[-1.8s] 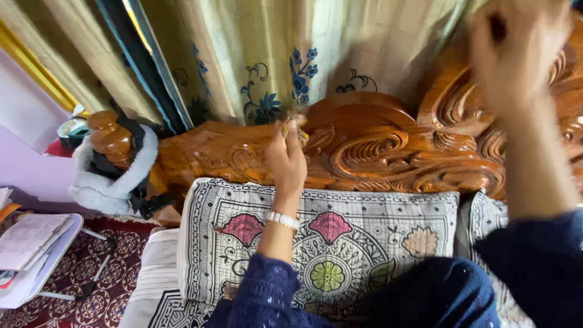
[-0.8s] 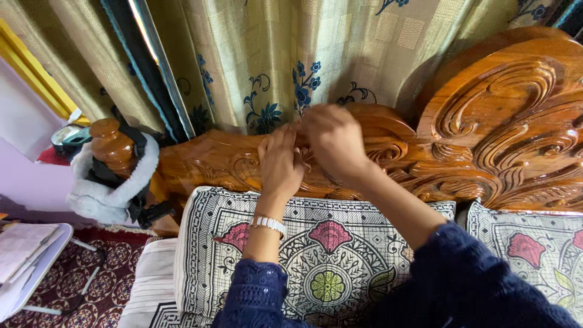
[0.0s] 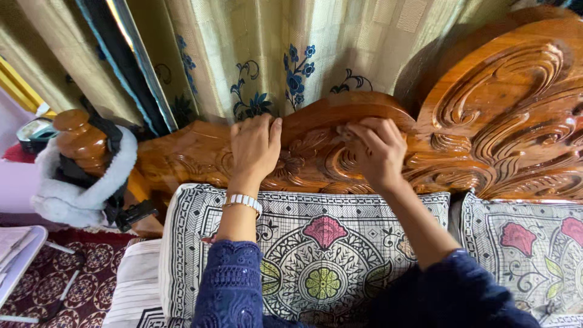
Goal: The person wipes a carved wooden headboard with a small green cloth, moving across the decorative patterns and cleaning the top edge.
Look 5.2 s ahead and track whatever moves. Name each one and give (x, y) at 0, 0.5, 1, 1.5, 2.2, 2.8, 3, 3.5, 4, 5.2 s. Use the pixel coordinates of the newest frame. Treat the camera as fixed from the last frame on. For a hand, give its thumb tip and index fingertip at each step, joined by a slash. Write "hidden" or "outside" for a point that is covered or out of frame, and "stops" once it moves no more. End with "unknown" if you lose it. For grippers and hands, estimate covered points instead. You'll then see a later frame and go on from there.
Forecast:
small green and orange cloth: (347, 135) (316, 170) (322, 163) (346, 138) (332, 180) (327, 161) (304, 175) (315, 163) (313, 159) (364, 119)
left hand: (279, 121)/(272, 123) (276, 120)/(269, 121) (277, 120)/(271, 121) (276, 121)/(271, 124) (274, 121)/(268, 124) (275, 122)/(270, 125) (275, 122)/(271, 124) (276, 125)/(272, 119) (275, 127)/(267, 114) (351, 106)/(342, 78)
right hand: (353, 136)/(351, 126) (324, 174)/(312, 171) (335, 162)/(329, 164) (352, 135)/(346, 129) (334, 156)/(332, 152) (325, 139)/(322, 129) (301, 149)/(296, 145) (315, 145)/(311, 141) (314, 135)/(307, 131) (376, 83)/(372, 77)

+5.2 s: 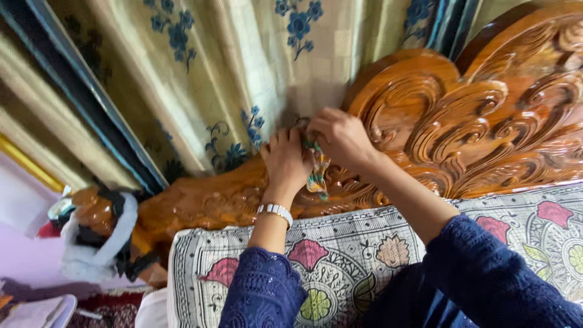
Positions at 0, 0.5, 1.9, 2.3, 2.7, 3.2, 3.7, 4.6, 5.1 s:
small green and orange cloth: (315, 162) (346, 145) (426, 137) (400, 124) (402, 126) (379, 145) (366, 122) (385, 142) (375, 119)
left hand: (310, 151)/(298, 131) (343, 119)/(332, 116) (401, 137)/(392, 130) (373, 126)/(344, 100) (372, 129)/(341, 108) (369, 139)/(346, 101) (371, 142)/(343, 104) (372, 143)/(354, 110) (372, 144)/(344, 104)
right hand: (317, 134)/(313, 130) (368, 87)/(359, 76) (437, 114)/(425, 107) (408, 129)/(406, 121) (411, 114)/(406, 107) (392, 123)/(380, 116) (385, 114)/(379, 112) (398, 115)/(393, 110) (392, 117)/(387, 112)

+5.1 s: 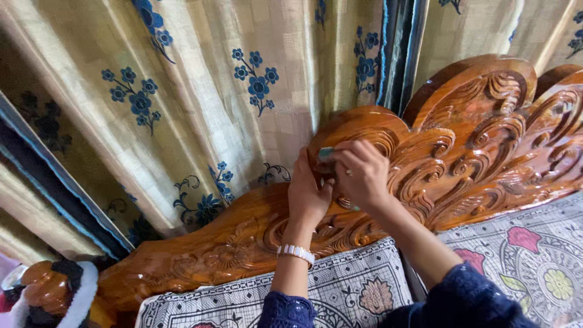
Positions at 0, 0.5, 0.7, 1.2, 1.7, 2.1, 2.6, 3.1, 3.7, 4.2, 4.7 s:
small green and orange cloth: (328, 160) (367, 123) (342, 143) (376, 141) (355, 143) (403, 146) (398, 180) (391, 177) (358, 155) (359, 214) (334, 208)
left hand: (330, 183)/(300, 146) (329, 190)/(303, 146) (327, 193)/(305, 148) (326, 192)/(301, 154) (326, 191)/(300, 154) (325, 191)/(299, 152) (324, 190)/(299, 154) (324, 193)/(299, 154) (324, 195)/(299, 153) (311, 198)/(299, 154) (310, 197)/(300, 155)
right hand: (344, 158)/(338, 154) (358, 127)/(368, 116) (347, 134)/(344, 131) (383, 106)/(376, 98) (367, 120)/(354, 108) (405, 145)/(401, 135) (409, 161)/(407, 158) (401, 167)/(398, 160) (360, 144)/(357, 140) (343, 197)/(340, 191) (336, 191)/(330, 185)

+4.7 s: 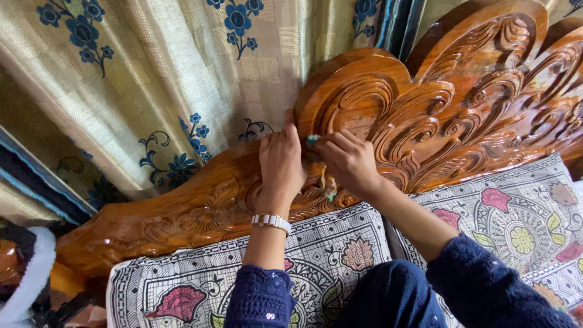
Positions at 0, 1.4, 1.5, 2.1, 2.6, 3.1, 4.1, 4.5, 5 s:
small green and orange cloth: (322, 169) (348, 141) (342, 158) (363, 142) (337, 187) (349, 157) (366, 186) (351, 168) (317, 185)
left hand: (296, 156)/(286, 108) (296, 155)/(286, 109) (296, 155)/(286, 109) (297, 154)/(287, 109) (302, 155)/(287, 109) (303, 155)/(287, 107) stops
right hand: (324, 150)/(319, 143) (354, 126)/(356, 121) (351, 141)/(352, 134) (373, 128)/(375, 124) (337, 170)/(335, 164) (356, 142)/(358, 135) (366, 187)/(367, 176) (355, 158)/(354, 150) (317, 179)/(317, 173)

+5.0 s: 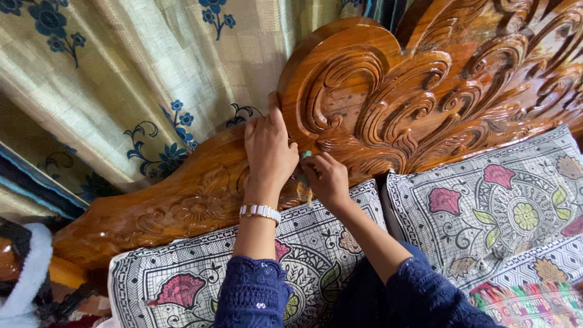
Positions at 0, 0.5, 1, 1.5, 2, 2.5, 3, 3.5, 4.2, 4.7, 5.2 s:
small green and orange cloth: (305, 173) (316, 166) (303, 184) (290, 185) (276, 185) (286, 168) (208, 184) (183, 187) (189, 205) (138, 211) (193, 198)
left hand: (292, 142)/(269, 91) (291, 140)/(271, 91) (292, 140)/(270, 90) (286, 158)/(280, 127) (276, 185)/(269, 172) (282, 158)/(284, 144) (198, 172)/(195, 166) (177, 183)/(171, 175) (171, 176)/(171, 171) (127, 200)/(128, 196) (172, 179)/(174, 173)
right hand: (304, 166)/(305, 160) (319, 161)/(318, 154) (309, 173)/(308, 167) (289, 181)/(295, 181) (289, 171)/(283, 169) (281, 67)/(302, 62) (290, 64)/(305, 64) (305, 65)/(312, 62) (313, 65)/(322, 62) (313, 61)/(320, 54) (339, 52)/(339, 47)

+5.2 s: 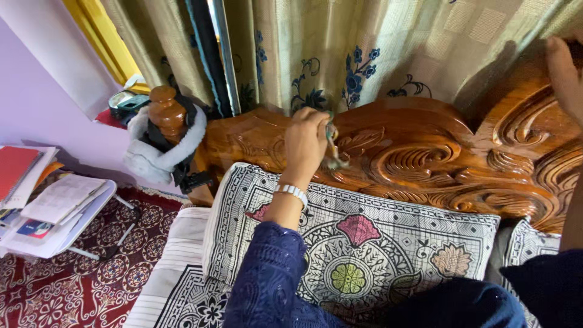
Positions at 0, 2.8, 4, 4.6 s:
small green and orange cloth: (332, 144) (213, 239) (243, 124) (220, 137)
left hand: (324, 119)/(327, 115) (203, 216)/(212, 216) (169, 150)/(165, 142) (185, 150)/(177, 136)

